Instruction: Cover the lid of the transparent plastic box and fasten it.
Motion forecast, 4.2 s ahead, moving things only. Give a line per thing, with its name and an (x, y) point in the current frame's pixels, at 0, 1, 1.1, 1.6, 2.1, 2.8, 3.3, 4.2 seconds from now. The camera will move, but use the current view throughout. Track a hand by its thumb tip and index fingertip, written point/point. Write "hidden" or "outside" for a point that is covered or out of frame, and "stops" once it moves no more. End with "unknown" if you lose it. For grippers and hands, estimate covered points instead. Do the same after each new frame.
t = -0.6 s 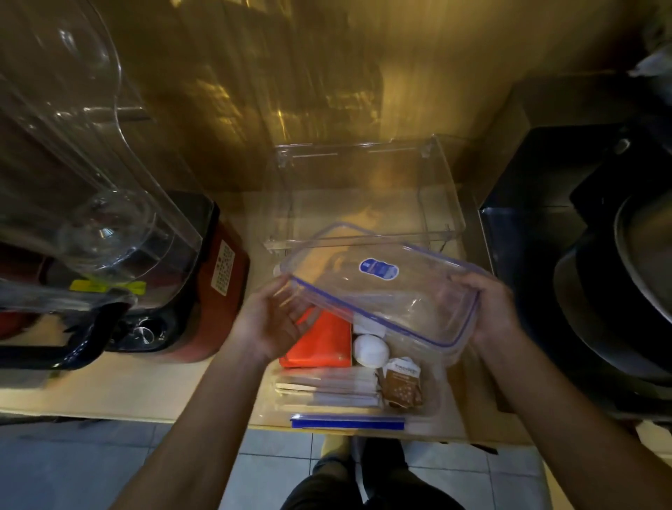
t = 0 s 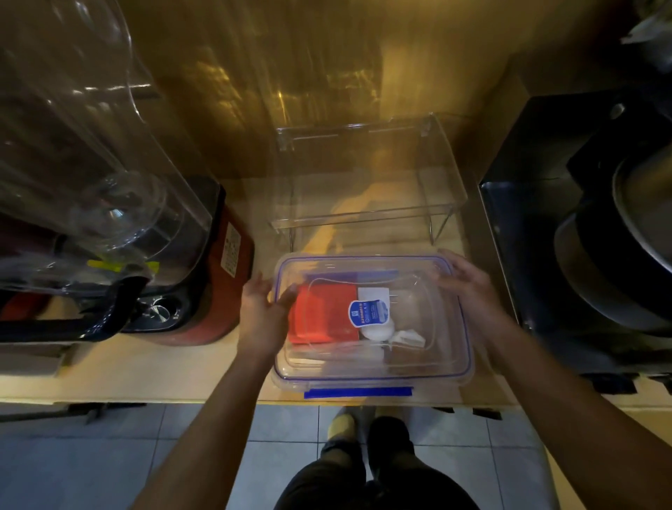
clear plastic lid with blue rim and label: (372, 318) (363, 304) (365, 297) (364, 285) (365, 296) (366, 299) stops
clear plastic box with blue latches: (370, 331) (362, 317) (363, 310) (366, 309) stops
left hand: (295, 284)/(277, 273) (295, 292)/(286, 276) (296, 286)/(289, 272) (294, 277)/(285, 268) (295, 288)/(282, 267) (338, 287)/(314, 251) (352, 292)/(324, 251) (352, 292)/(325, 250)
right hand: (426, 276)/(432, 253) (420, 285)/(425, 270) (422, 278)/(424, 267) (425, 266)/(423, 260) (428, 273)/(428, 265) (402, 262)/(410, 235) (385, 253)/(395, 231) (380, 261)/(382, 236)

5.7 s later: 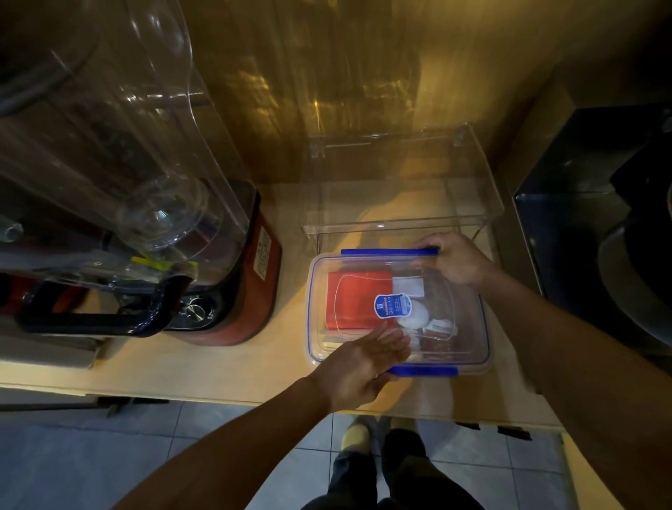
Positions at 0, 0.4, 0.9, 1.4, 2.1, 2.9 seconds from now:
clear plastic lid with blue rim and label: (397, 309) (397, 309) (395, 308) (395, 308) (411, 253) (393, 135)
clear plastic box with blue latches: (397, 317) (397, 316) (395, 315) (394, 316) (409, 284) (392, 157)
left hand: (387, 375)/(404, 347) (385, 370)/(402, 344) (387, 370)/(403, 344) (331, 303)/(296, 289) (289, 255)/(306, 271) (320, 149)/(315, 129)
right hand: (409, 263)/(407, 249) (387, 262)/(389, 243) (371, 254)/(364, 244) (458, 280)/(463, 276) (524, 235)/(507, 239) (463, 135)/(485, 106)

